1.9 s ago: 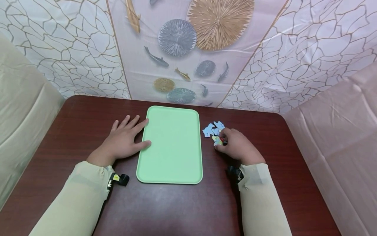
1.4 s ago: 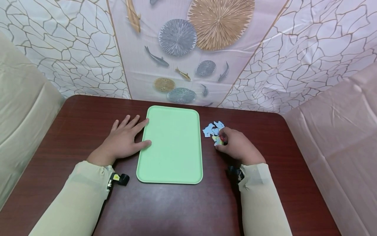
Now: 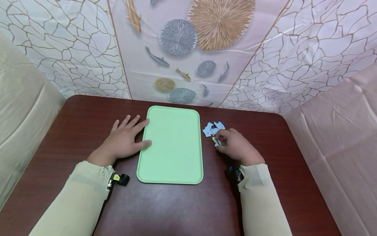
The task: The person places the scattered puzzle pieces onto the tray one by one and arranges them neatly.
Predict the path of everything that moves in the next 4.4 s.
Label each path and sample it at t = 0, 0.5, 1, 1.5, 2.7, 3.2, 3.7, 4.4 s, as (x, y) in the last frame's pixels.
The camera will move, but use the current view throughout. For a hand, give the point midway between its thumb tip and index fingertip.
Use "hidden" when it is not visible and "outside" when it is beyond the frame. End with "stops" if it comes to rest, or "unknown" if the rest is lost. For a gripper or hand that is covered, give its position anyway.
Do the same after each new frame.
red, yellow and blue puzzle piece: (221, 140) (222, 141) (224, 140) (220, 135) (184, 117) (170, 114) (159, 113) (157, 116)
right hand: (220, 144) (222, 144) (223, 142) (218, 134) (183, 118) (170, 115) (160, 113) (161, 118)

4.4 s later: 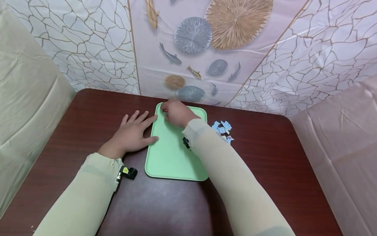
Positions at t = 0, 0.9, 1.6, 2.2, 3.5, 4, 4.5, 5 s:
right hand: (169, 115) (171, 106) (205, 108) (227, 114) (231, 123) stops

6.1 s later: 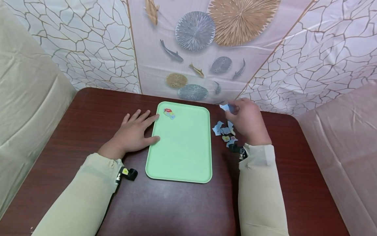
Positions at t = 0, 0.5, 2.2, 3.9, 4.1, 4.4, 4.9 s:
pointed light blue puzzle piece: (227, 108) (221, 105) (197, 105) (185, 116) (184, 118) stops
right hand: (230, 108) (225, 105) (203, 105) (190, 117) stops

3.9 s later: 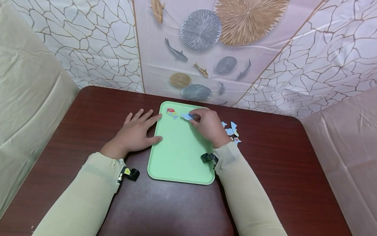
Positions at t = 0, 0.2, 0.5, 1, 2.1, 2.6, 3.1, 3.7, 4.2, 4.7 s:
right hand: (193, 118) (192, 118) (192, 119) (192, 119) (223, 118) (224, 128) (224, 129) (224, 128) (225, 126) (224, 121)

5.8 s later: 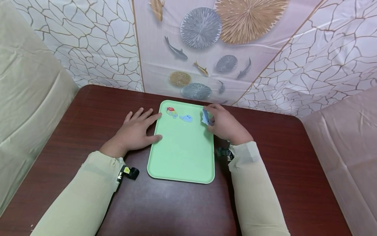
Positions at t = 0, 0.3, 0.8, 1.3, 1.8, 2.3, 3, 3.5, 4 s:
long light blue puzzle piece: (206, 117) (202, 118) (200, 119) stops
right hand: (210, 116) (208, 116) (205, 117) (203, 117) (202, 118) (202, 119) (213, 119) (223, 119) (232, 123)

